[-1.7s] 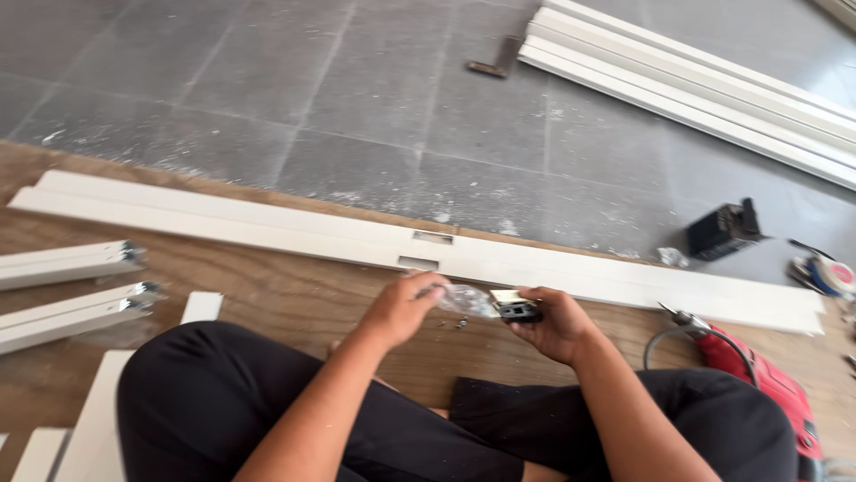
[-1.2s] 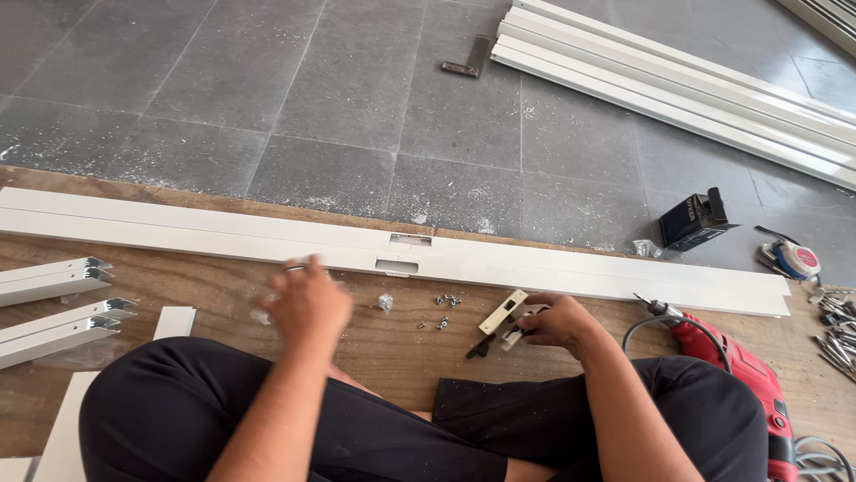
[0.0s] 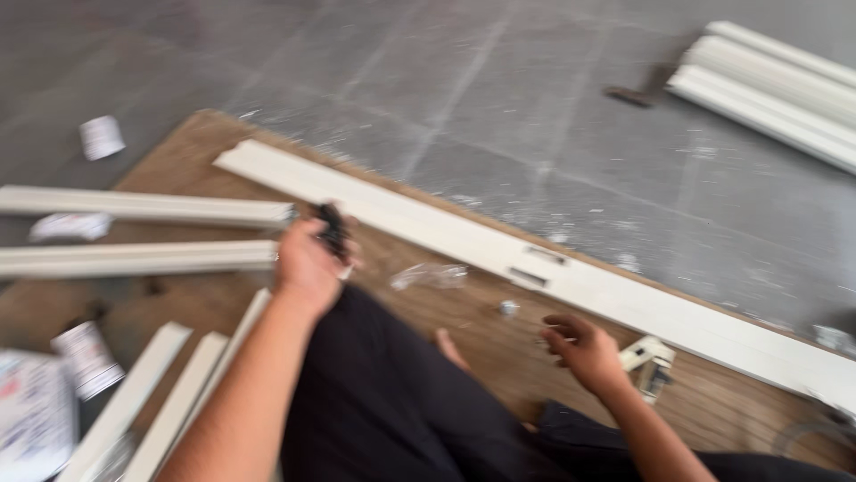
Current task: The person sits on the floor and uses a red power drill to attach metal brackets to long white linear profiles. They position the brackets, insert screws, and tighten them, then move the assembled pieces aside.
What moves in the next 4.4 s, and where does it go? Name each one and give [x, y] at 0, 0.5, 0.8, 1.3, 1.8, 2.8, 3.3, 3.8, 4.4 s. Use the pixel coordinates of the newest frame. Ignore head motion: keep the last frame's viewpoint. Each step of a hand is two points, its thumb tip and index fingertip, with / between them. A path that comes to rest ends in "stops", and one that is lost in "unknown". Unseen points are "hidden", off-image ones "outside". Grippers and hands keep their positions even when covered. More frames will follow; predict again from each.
small clear bag of screws: [507, 308] [507, 308] [507, 308] [507, 308] [524, 283] [666, 313] [652, 321] [658, 324] [560, 360]
black latch hook: [330, 233] [102, 333] [102, 333] [102, 333] hidden hidden hidden hidden hidden
black latch hook: [329, 220] [101, 320] [101, 320] [101, 320] hidden hidden hidden hidden hidden
left hand: [317, 237]/[334, 223] [80, 376]/[86, 367] [189, 286]/[176, 270] [406, 275]/[402, 248] [281, 233]/[256, 220] [523, 323]/[522, 311] [531, 328]/[524, 320] [538, 321]/[528, 314] [549, 362]/[543, 361]
right hand: [544, 334]/[546, 321] [479, 321]/[478, 303] [472, 311]/[466, 289] [528, 293]/[526, 273] [523, 294]/[522, 283] [653, 319]/[660, 322] [656, 335]/[655, 329] [652, 336]/[663, 336] [560, 359]/[555, 349]

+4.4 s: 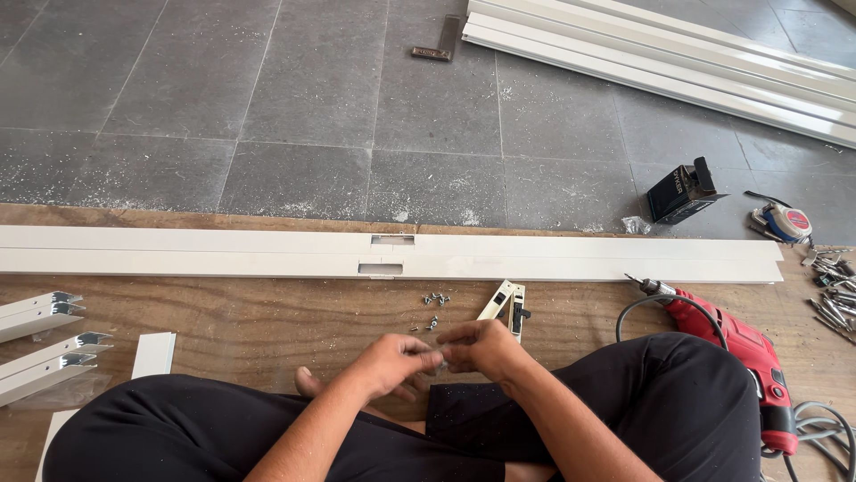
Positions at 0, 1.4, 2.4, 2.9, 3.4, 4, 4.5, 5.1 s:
small clear bag of screws: [440, 359] [426, 356] [408, 330] [404, 331] [413, 327] [420, 321] [418, 317] hidden
left hand: [435, 360]/[432, 359] [423, 341]/[424, 347] [402, 313]/[412, 322] [395, 312]/[405, 320] [402, 317]/[404, 320] [412, 315]/[407, 321] [412, 312]/[402, 312] [376, 283]/[365, 271]
right hand: [444, 354]/[440, 343] [431, 343]/[435, 343] [422, 341]/[424, 336] [418, 353]/[420, 345] [445, 315]/[440, 320] [438, 311]/[435, 316] [436, 307]/[431, 313] [535, 252]/[537, 246]

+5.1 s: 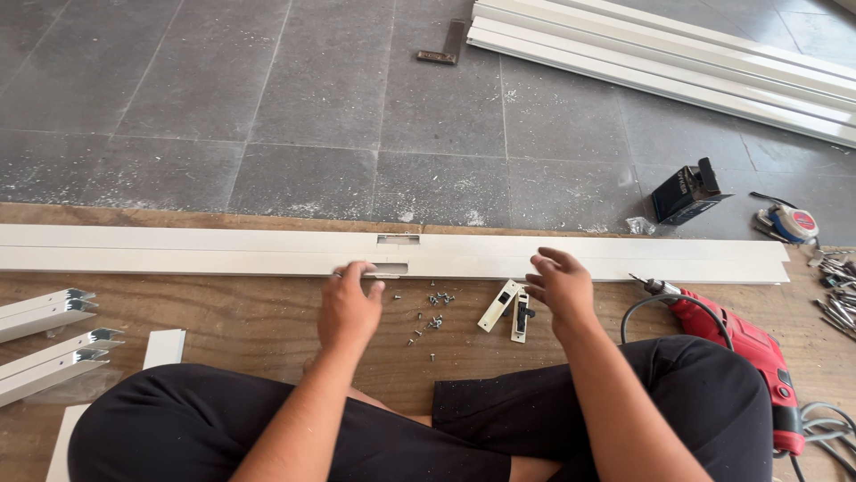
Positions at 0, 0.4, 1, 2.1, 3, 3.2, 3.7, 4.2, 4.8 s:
cream window latch: [499, 305] [499, 305] [492, 299] [383, 267] [393, 267] stops
cream window latch: [522, 315] [522, 315] [522, 315] [522, 315] [522, 315] [528, 312] [466, 249] [396, 238] [397, 232]
left hand: [379, 285]/[367, 272] [361, 279]/[348, 255] [364, 282]/[354, 265] [367, 262]/[361, 263] [360, 264]/[352, 256] [360, 260]/[352, 253] [394, 253]/[389, 246] [385, 237]/[380, 244] [383, 234]/[372, 234]
right hand: [537, 254]/[538, 249] [539, 279]/[534, 266] [502, 309]/[500, 291] [407, 265]/[411, 263] [494, 265]/[492, 260] [546, 307]/[528, 294] [487, 265]/[484, 261] [417, 240]/[423, 244] [424, 237]/[433, 235]

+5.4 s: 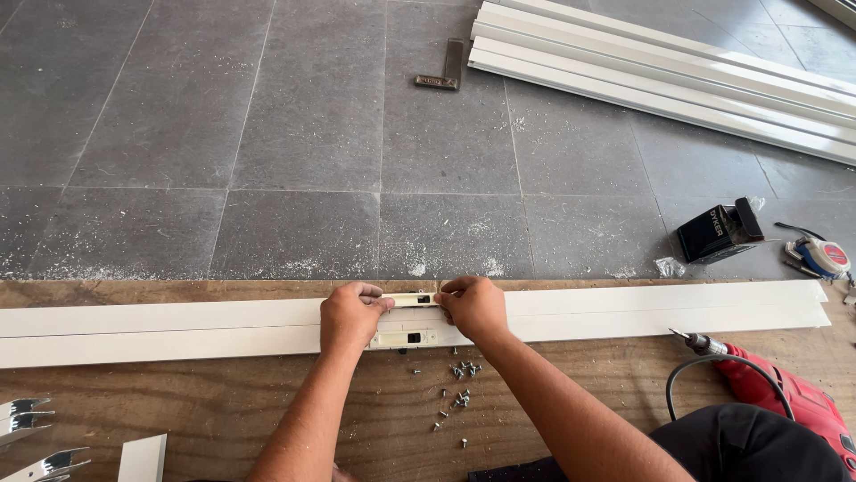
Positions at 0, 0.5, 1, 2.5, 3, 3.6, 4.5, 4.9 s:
cream window latch: [404, 337] [404, 337] [404, 337] [404, 337] [457, 333] [454, 330] [453, 331] [459, 337]
long white slotted profile: [404, 336] [404, 336] [404, 336] [460, 338] [460, 335] [462, 333] [461, 333] [465, 346]
left hand: [393, 301]/[380, 295] [388, 300]/[376, 300] [388, 300]/[364, 293] [399, 351]/[398, 318] [396, 347]/[420, 329] [394, 347]/[417, 326] [420, 343]/[414, 324] [413, 355]/[411, 343]
right hand: [438, 295]/[444, 294] [433, 298]/[447, 298] [431, 297]/[450, 289] [559, 342]/[562, 307] [509, 343]/[480, 323] [504, 346]/[479, 318] [480, 339]/[478, 317] [607, 284]/[614, 266]

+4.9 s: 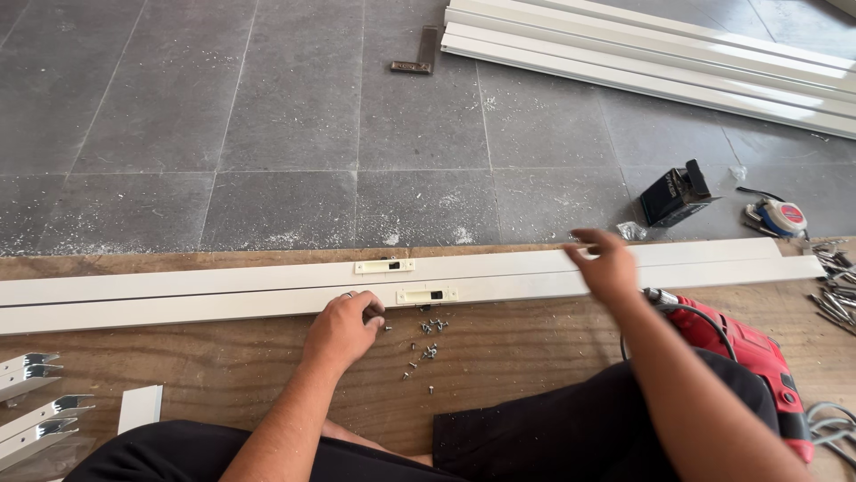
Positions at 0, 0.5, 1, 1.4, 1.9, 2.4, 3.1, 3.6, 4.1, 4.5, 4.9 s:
red power drill: [738, 345] [724, 347] [738, 343] [746, 304] [668, 312] [510, 352] [508, 322] [506, 336] [518, 288] [515, 277] [513, 278]
small metal screw: hidden hidden [399, 363] [388, 346] [388, 317] [375, 289] [380, 289] [383, 292] [415, 211] [418, 208] [414, 214]
left hand: [380, 321]/[378, 311] [408, 376]/[399, 361] [408, 367]/[396, 366] [398, 346]/[393, 343] [387, 316]/[391, 312] [367, 295]/[377, 291] [369, 292]/[380, 291] [371, 287]/[381, 286] [397, 308]/[389, 291] [400, 305]/[391, 294] [397, 301]/[393, 297]
right hand: [563, 251]/[572, 235] [749, 329]/[767, 369] [751, 324]/[784, 366] [727, 317]/[780, 271] [618, 299]/[618, 258] [546, 340]/[532, 321] [534, 326]/[524, 315] [535, 333]/[513, 336] [555, 298]/[525, 300] stops

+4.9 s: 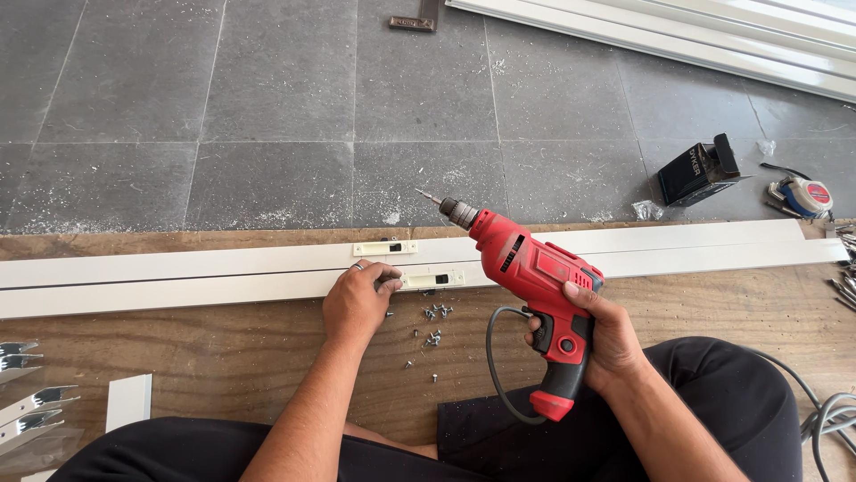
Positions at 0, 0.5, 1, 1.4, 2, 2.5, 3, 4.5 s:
red power drill: [535, 270] [530, 272] [559, 265] [588, 251] [548, 242] [508, 244] [477, 245] [466, 248]
small metal screw: [419, 191] [415, 193] [438, 236] [459, 275] [451, 270] hidden hidden hidden
right hand: [569, 285]/[537, 285] [565, 287]/[536, 287] [593, 277]/[573, 269] [586, 272]/[589, 236] [533, 269]/[536, 219] [514, 273]/[503, 231] [492, 273]/[480, 236] [498, 275]/[468, 238]

